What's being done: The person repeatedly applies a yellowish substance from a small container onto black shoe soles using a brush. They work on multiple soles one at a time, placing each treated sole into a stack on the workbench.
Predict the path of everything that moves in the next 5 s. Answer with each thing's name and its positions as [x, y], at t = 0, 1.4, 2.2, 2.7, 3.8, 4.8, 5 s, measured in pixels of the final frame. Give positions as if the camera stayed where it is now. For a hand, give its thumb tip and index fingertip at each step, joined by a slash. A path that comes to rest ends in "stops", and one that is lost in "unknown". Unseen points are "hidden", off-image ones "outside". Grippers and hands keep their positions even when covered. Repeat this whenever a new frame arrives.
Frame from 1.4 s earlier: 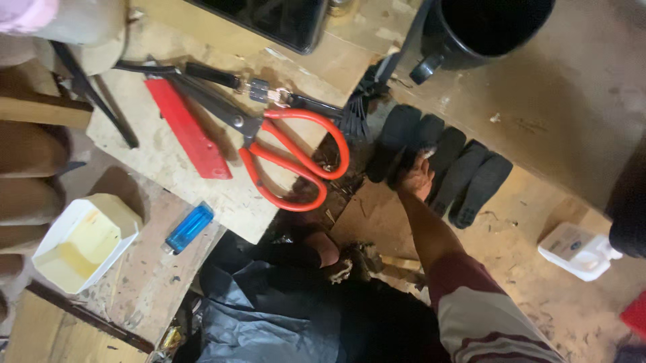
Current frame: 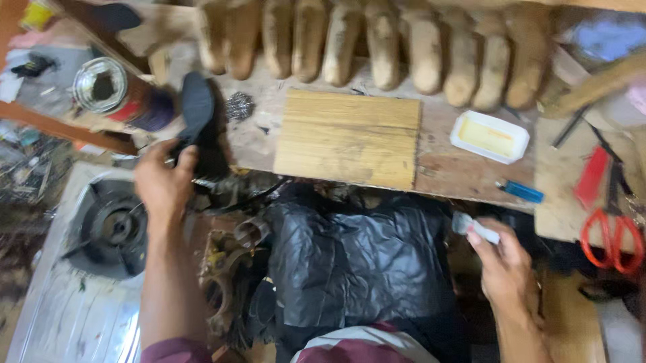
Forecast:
small white-handled brush: [474, 228] [519, 134] [504, 136] [408, 125] [414, 96] [345, 131] [324, 147]
black shoe sole: [194, 113] [359, 143] [362, 137] [364, 139] [362, 133] [367, 123] [365, 126]
left hand: [191, 149]/[173, 141] [319, 184]/[310, 153] [322, 179]/[314, 147] [327, 188]/[320, 153] [327, 183]/[321, 148] [322, 173]/[314, 131] [318, 175]/[311, 127]
right hand: [473, 239]/[479, 226] [510, 139]/[526, 130] [498, 137]/[510, 127] [404, 130]/[411, 120] [406, 96]/[413, 90] [345, 135]/[347, 128] [329, 148]/[329, 141]

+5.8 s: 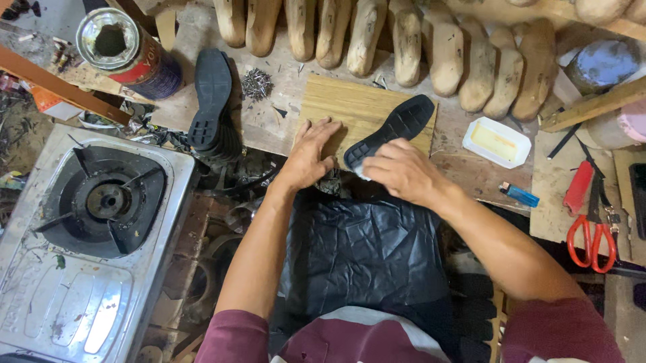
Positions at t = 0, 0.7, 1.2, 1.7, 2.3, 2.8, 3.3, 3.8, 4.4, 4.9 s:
small white-handled brush: [362, 170] [374, 148] [412, 131] [392, 123] [417, 154] [429, 197] [437, 190] outside outside [496, 354]
black shoe sole: [390, 132] [393, 134] [391, 139] [385, 140] [391, 142] [402, 158] [408, 174] [468, 338] outside outside
left hand: [332, 162]/[341, 121] [361, 184]/[347, 128] [362, 180]/[349, 134] [362, 181]/[352, 134] [362, 183]/[354, 138] [377, 203]/[362, 172] [383, 218]/[373, 186] [312, 225]/[299, 216] [317, 228]/[308, 221] [315, 227]/[307, 219]
right hand: [382, 178]/[368, 172] [377, 153]/[379, 147] [414, 138]/[414, 128] [389, 126]/[386, 117] [416, 156]/[422, 145] [429, 212]/[438, 194] [413, 223]/[447, 193] outside outside [447, 351]/[454, 345]

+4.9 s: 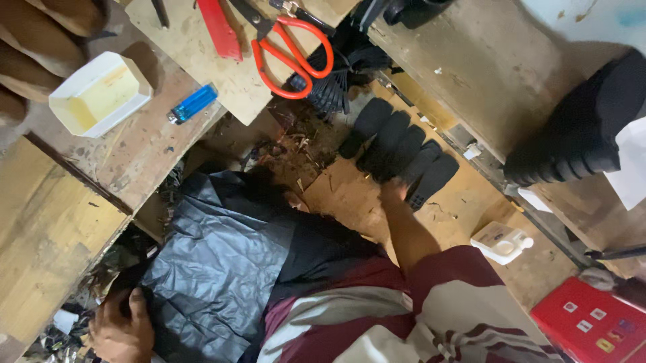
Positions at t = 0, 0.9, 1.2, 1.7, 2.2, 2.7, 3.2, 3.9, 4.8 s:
small white-handled brush: [391, 154] [293, 128] [210, 131] [57, 27] [65, 25] [15, 30] outside outside outside
black shoe sole: hidden outside outside [16, 206] [24, 201] [21, 190] [10, 194] [6, 187] [4, 176]
left hand: [139, 288]/[128, 290] outside outside [39, 275]/[3, 269] [46, 285]/outside [53, 271]/outside [44, 271]/outside [43, 270]/outside [33, 263]/outside
right hand: [382, 182]/[385, 169] [294, 133]/[294, 113] [220, 138]/[209, 122] [58, 35]/[55, 9] [71, 33]/[62, 15] [18, 43]/[9, 16] outside outside outside

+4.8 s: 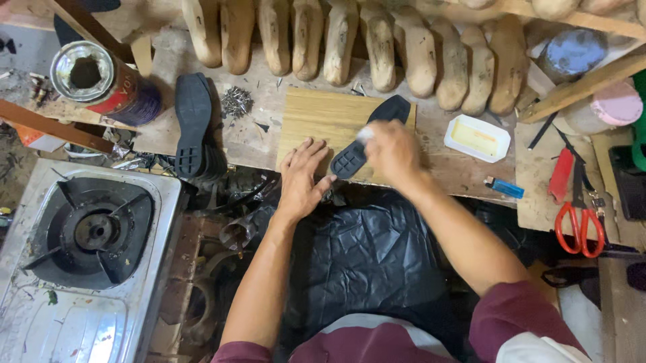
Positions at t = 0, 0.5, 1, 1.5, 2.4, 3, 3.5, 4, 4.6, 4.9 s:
small white-handled brush: [364, 135] [343, 149] [342, 174] [376, 153] [401, 100] [412, 179] [426, 194] [439, 223] outside outside
black shoe sole: [370, 137] [371, 135] [370, 135] [373, 137] [371, 147] [379, 159] [398, 177] [424, 222] outside outside
left hand: [332, 180]/[326, 148] [331, 179]/[322, 143] [330, 178]/[321, 142] [342, 191]/[330, 146] [348, 193]/[331, 152] [358, 205]/[338, 172] [385, 234]/[369, 200] [371, 238]/[367, 210] [312, 234]/[310, 224] [320, 236]/[318, 225]
right hand: [375, 138]/[374, 130] [348, 154]/[345, 147] [365, 180]/[350, 178] [381, 159]/[377, 151] [406, 92]/[399, 84] [412, 181]/[416, 166] [409, 222]/[433, 191] [422, 252]/[445, 221] outside outside

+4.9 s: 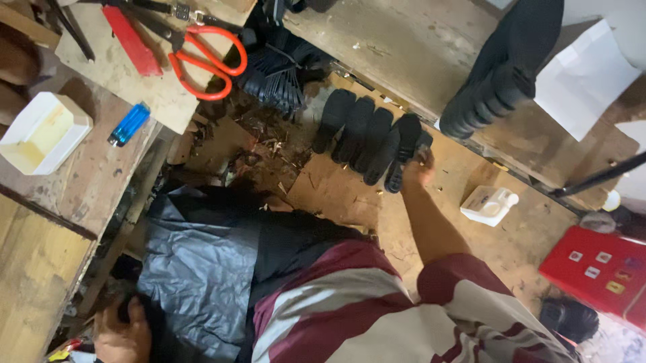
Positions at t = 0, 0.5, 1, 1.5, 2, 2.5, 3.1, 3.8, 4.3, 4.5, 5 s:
small white-handled brush: [421, 154] [374, 145] [315, 133] [239, 117] [39, 74] [6, 71] [11, 67] outside outside outside outside
left hand: [136, 288]/[124, 285] [139, 287]/[126, 284] [52, 350]/[39, 349] outside outside [25, 289]/outside [42, 289]/outside [45, 281]/outside [37, 281]/outside [34, 283]/outside [32, 283]/outside
right hand: [413, 151]/[432, 132] [391, 164]/[408, 155] [333, 172]/[335, 160] [238, 124]/[236, 98] [33, 85]/[24, 60] [6, 75]/outside [17, 72]/[1, 60] outside outside outside outside

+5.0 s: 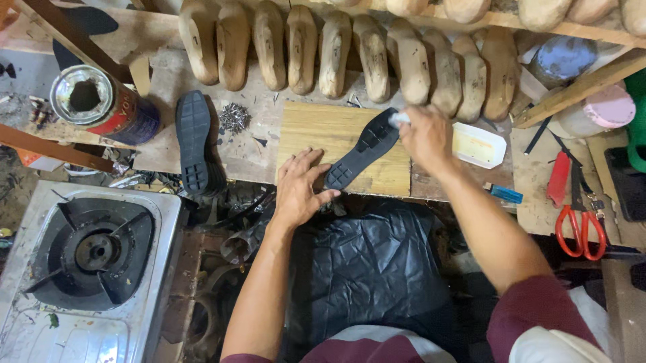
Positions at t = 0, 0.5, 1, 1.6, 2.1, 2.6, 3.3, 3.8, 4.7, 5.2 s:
small white-handled brush: [399, 120] [369, 150] [350, 154] [335, 178] [354, 178] [357, 184] [363, 167] [367, 135] [373, 169] [411, 190]
black shoe sole: [363, 149] [368, 146] [368, 146] [369, 144] [368, 144] [369, 143] [370, 146] [362, 156] [368, 153] [380, 161]
left hand: [336, 196]/[328, 166] [341, 193]/[330, 163] [335, 190]/[322, 153] [328, 188]/[321, 150] [330, 187]/[322, 149] [325, 188]/[321, 150] [348, 193]/[331, 167] [343, 198]/[328, 176] [343, 200]/[328, 177] [369, 210]/[355, 193]
right hand: [401, 123]/[400, 116] [373, 153]/[372, 144] [352, 162]/[354, 157] [350, 183]/[336, 178] [371, 183]/[355, 180] [372, 185]/[357, 182] [376, 171]/[367, 164] [371, 137]/[365, 134] [382, 173]/[376, 169] [410, 209]/[417, 188]

